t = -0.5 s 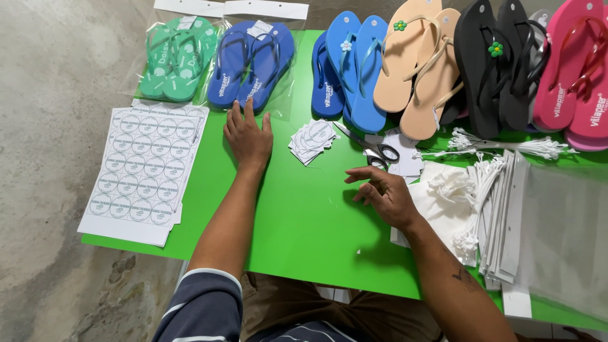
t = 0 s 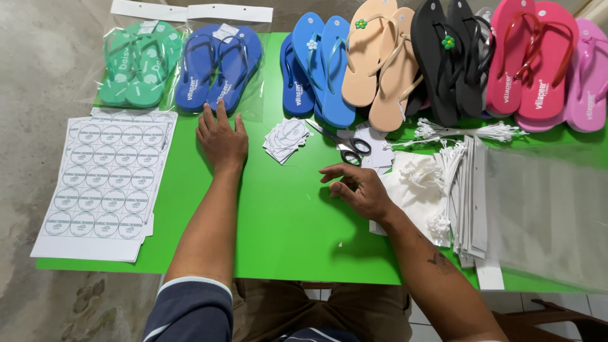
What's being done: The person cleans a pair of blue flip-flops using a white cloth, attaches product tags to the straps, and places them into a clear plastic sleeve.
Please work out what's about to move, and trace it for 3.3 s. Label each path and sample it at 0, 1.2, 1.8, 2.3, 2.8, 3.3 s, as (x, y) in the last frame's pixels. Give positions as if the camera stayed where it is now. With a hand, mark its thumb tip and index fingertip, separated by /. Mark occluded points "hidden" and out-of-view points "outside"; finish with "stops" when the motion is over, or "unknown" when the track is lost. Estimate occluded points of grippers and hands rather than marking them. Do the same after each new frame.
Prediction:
left hand: (238, 117)/(220, 103) (237, 119)/(220, 104) (237, 119)/(220, 104) (237, 119)/(219, 104) (237, 119)/(220, 104) (246, 131)/(233, 115)

